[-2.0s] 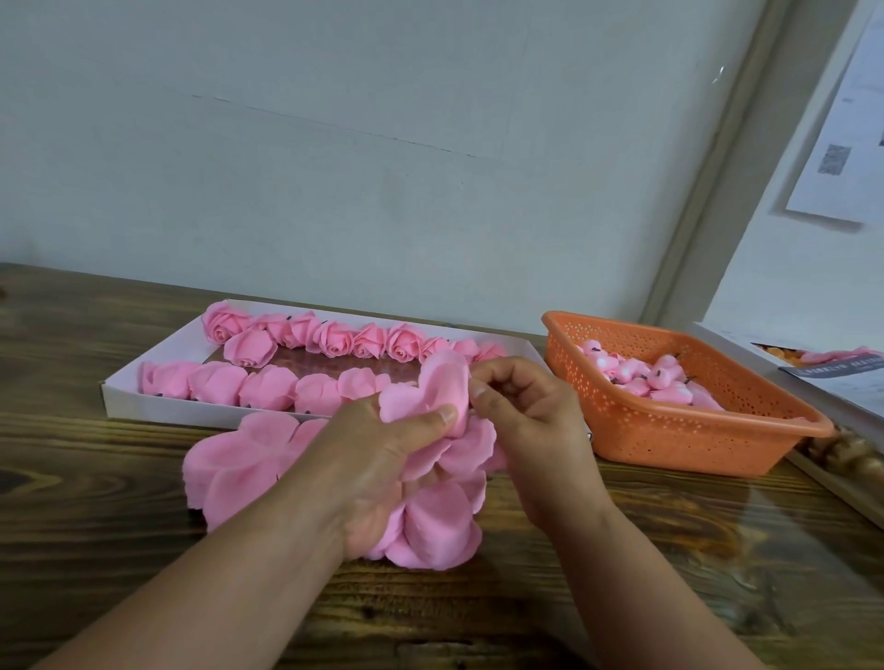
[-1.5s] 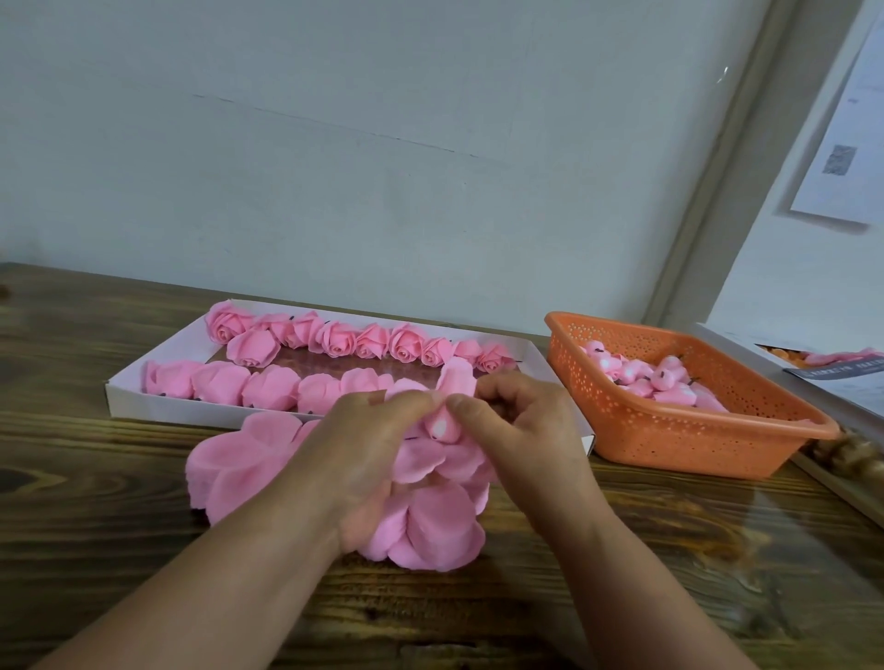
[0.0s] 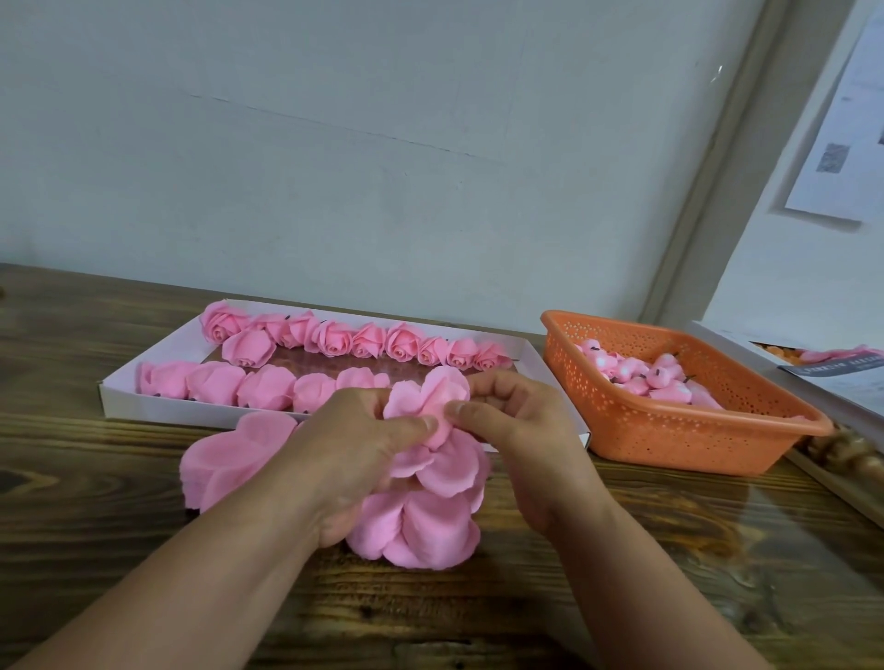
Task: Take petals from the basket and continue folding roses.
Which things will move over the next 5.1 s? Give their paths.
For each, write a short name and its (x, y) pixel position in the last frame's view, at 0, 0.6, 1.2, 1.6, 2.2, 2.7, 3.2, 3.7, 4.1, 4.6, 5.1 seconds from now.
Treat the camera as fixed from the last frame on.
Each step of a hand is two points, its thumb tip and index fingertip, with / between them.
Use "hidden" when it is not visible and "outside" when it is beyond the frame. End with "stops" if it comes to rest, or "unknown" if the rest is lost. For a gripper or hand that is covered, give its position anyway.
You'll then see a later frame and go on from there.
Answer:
pink rose bud on a stem: (439, 412) (433, 420) (439, 422) (444, 429) (449, 453) (446, 436) (448, 436) (456, 455) (458, 445) (454, 428) (462, 407)
left hand: (437, 426)/(444, 423) (402, 403)/(416, 412) (418, 375)/(463, 419) (440, 423)/(461, 455) (476, 438)/(478, 473) (449, 421)/(470, 451) (478, 461)/(486, 464) (471, 485)/(486, 474) (472, 469)/(477, 457) (455, 450)/(450, 451) (444, 432)/(457, 425)
right hand: (444, 410)/(442, 398) (447, 415)/(449, 417) (452, 415)/(448, 415) (447, 414)/(450, 413) (443, 435)/(442, 434) (438, 428)/(444, 403) (443, 433)/(440, 407) (459, 439)/(447, 437) (506, 418)/(472, 392) (462, 420)/(456, 410) (476, 390)/(473, 391)

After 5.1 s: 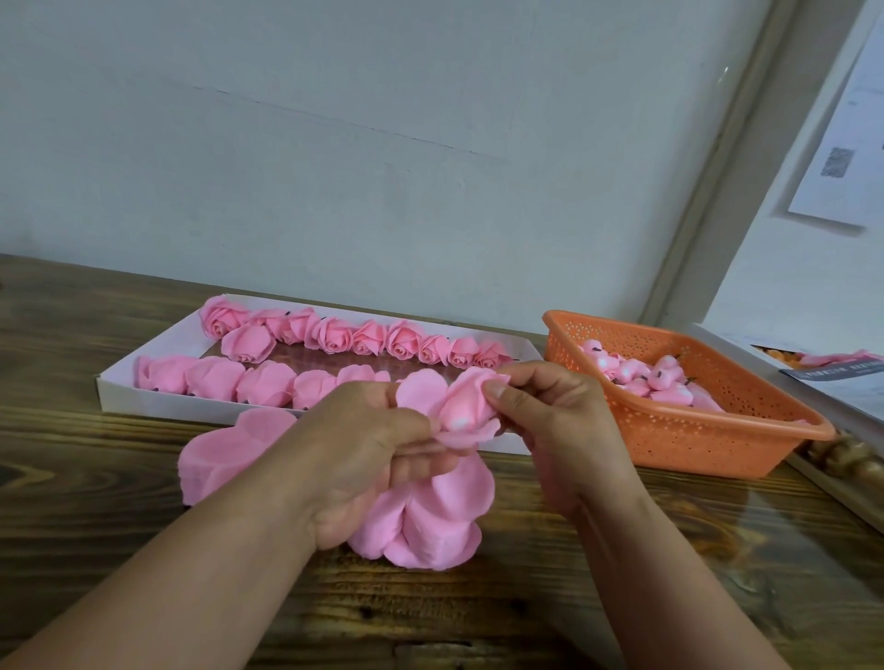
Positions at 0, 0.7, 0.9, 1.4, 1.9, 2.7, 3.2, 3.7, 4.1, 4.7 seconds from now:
pink rose bud on a stem: (466, 406) (448, 460) (445, 462) (455, 425) (466, 422) (451, 432) (458, 432) (453, 437) (458, 436) (465, 440)
left hand: (447, 431)/(459, 425) (449, 386)/(465, 458) (446, 357)/(480, 434) (444, 424)/(460, 434) (490, 433)/(477, 450) (424, 378)/(465, 421) (460, 424)/(476, 434) (458, 456)/(473, 456) (459, 427)/(480, 442) (466, 432)/(484, 451)
right hand: (480, 389)/(477, 390) (446, 439)/(438, 435) (441, 440)/(435, 442) (465, 404)/(467, 404) (467, 397)/(467, 396) (456, 408)/(456, 410) (453, 402)/(456, 410) (446, 407)/(449, 412) (450, 414)/(457, 417) (455, 413)/(468, 420)

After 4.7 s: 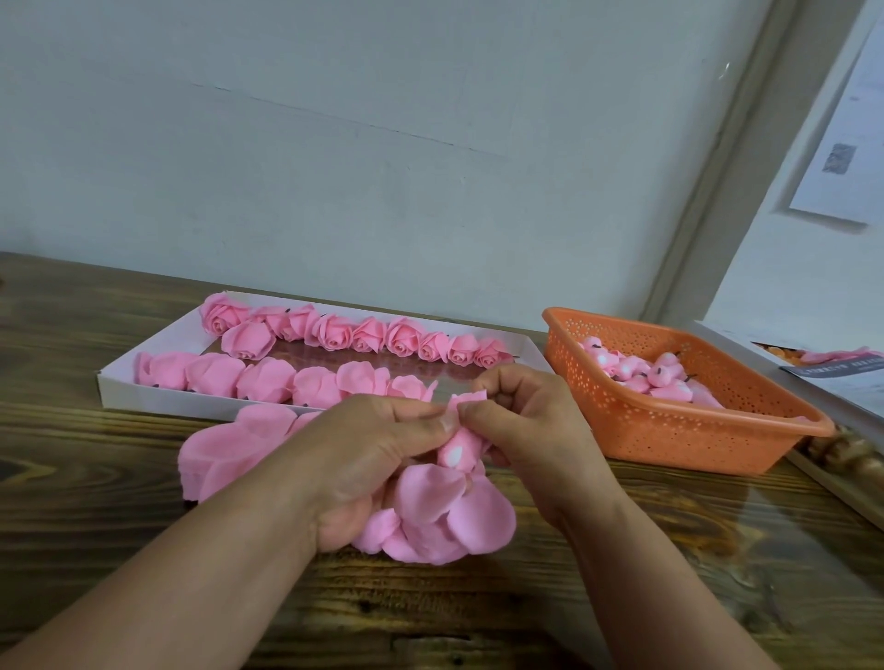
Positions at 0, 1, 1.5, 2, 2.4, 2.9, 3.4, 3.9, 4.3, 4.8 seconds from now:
pink rose bud on a stem: (463, 435) (476, 410) (456, 426) (450, 430) (458, 421) (451, 430) (439, 397) (452, 396) (460, 393) (458, 402)
left hand: (464, 427)/(482, 446) (453, 446)/(473, 415) (453, 427)/(456, 426) (438, 412)/(437, 399) (447, 406)/(471, 387) (467, 430)/(474, 452) (447, 407)/(452, 420) (454, 441)/(470, 429) (456, 373)/(486, 408) (449, 394)/(480, 424)
right hand: (453, 409)/(466, 416) (488, 386)/(491, 397) (460, 409)/(470, 421) (455, 402)/(464, 422) (467, 393)/(469, 413) (455, 398)/(462, 417) (492, 421)/(482, 386) (443, 418)/(436, 415) (456, 402)/(455, 403) (450, 392)/(456, 399)

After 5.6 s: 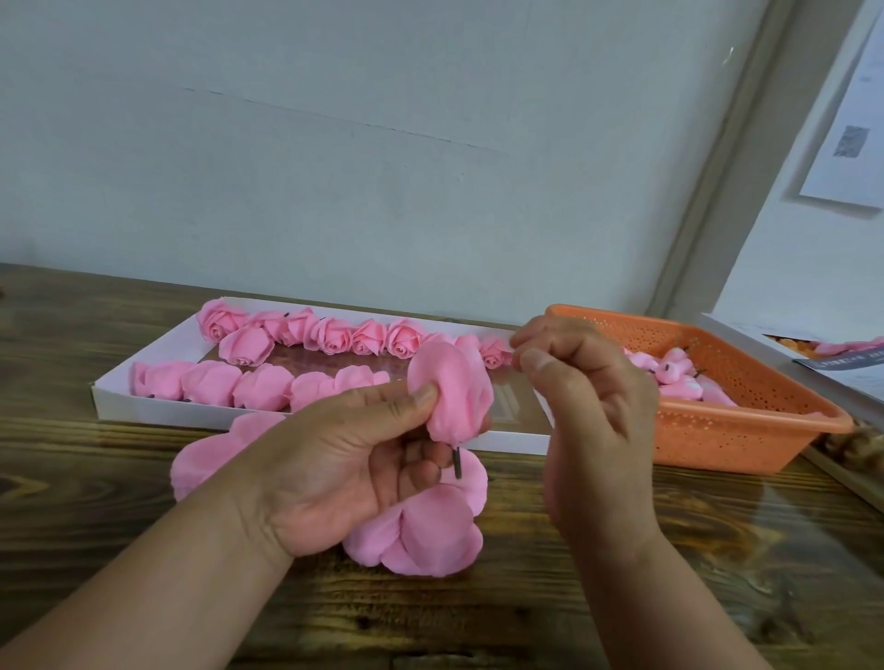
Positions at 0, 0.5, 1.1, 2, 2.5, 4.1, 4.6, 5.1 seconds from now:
pink rose bud on a stem: (452, 391) (449, 401) (454, 404) (454, 406) (457, 413) hidden hidden (389, 411)
left hand: (458, 393)/(466, 418) (449, 409)/(482, 405) (453, 414)/(485, 419) (455, 419)/(482, 427) (462, 429)/(490, 434) unknown
right hand: (526, 362)/(514, 373) (468, 390)/(474, 394) (485, 386)/(486, 405) (486, 390)/(482, 399) (472, 391)/(480, 406) unknown

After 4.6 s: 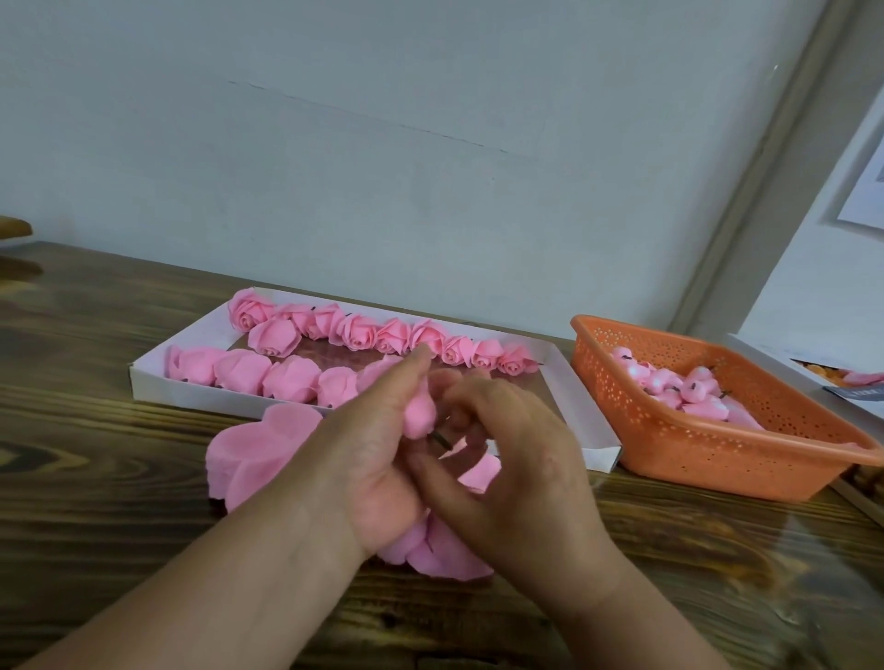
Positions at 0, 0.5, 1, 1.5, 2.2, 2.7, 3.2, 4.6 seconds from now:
pink rose bud on a stem: hidden (429, 412) (421, 393) (459, 408) (478, 339) (552, 385) (548, 388) (518, 406)
pink five-lobed petal sheet: (439, 532) (439, 532) (439, 532) (439, 532) (439, 532) (440, 492) (439, 490) (442, 437)

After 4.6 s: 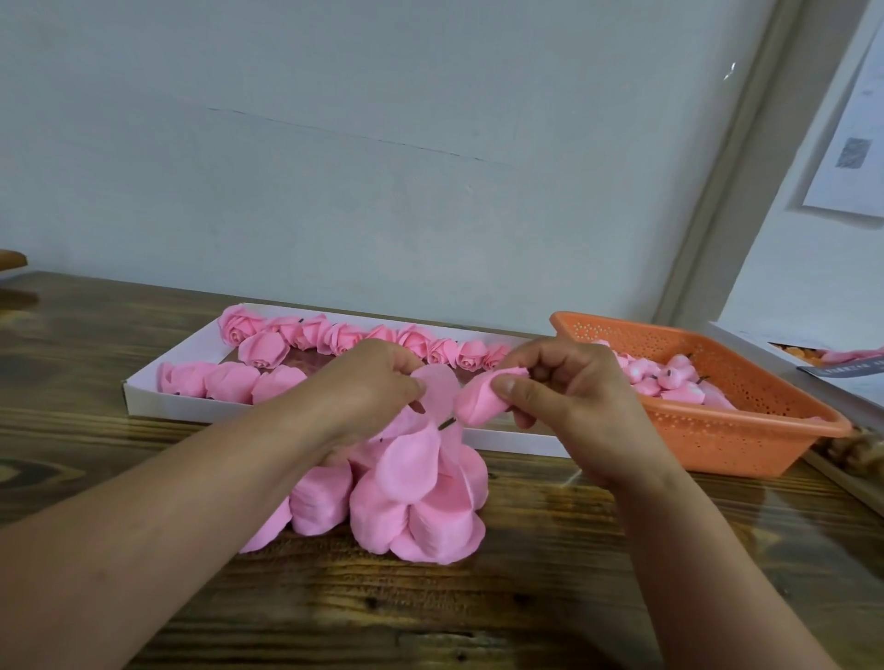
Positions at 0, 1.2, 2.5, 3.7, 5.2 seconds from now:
pink rose bud on a stem: (485, 397) (468, 394) (454, 378) (459, 401) (480, 389)
pink five-lobed petal sheet: (414, 430) (432, 426) (443, 406) (440, 441) (454, 414)
left hand: (423, 385)/(434, 396) (408, 341)/(453, 381) (406, 354)/(470, 384) (451, 394)/(470, 407) (471, 418)/(492, 423)
right hand: (491, 381)/(498, 387) (477, 392)/(473, 396) (455, 380)/(450, 390) (452, 396)/(445, 329) (490, 364)/(488, 384)

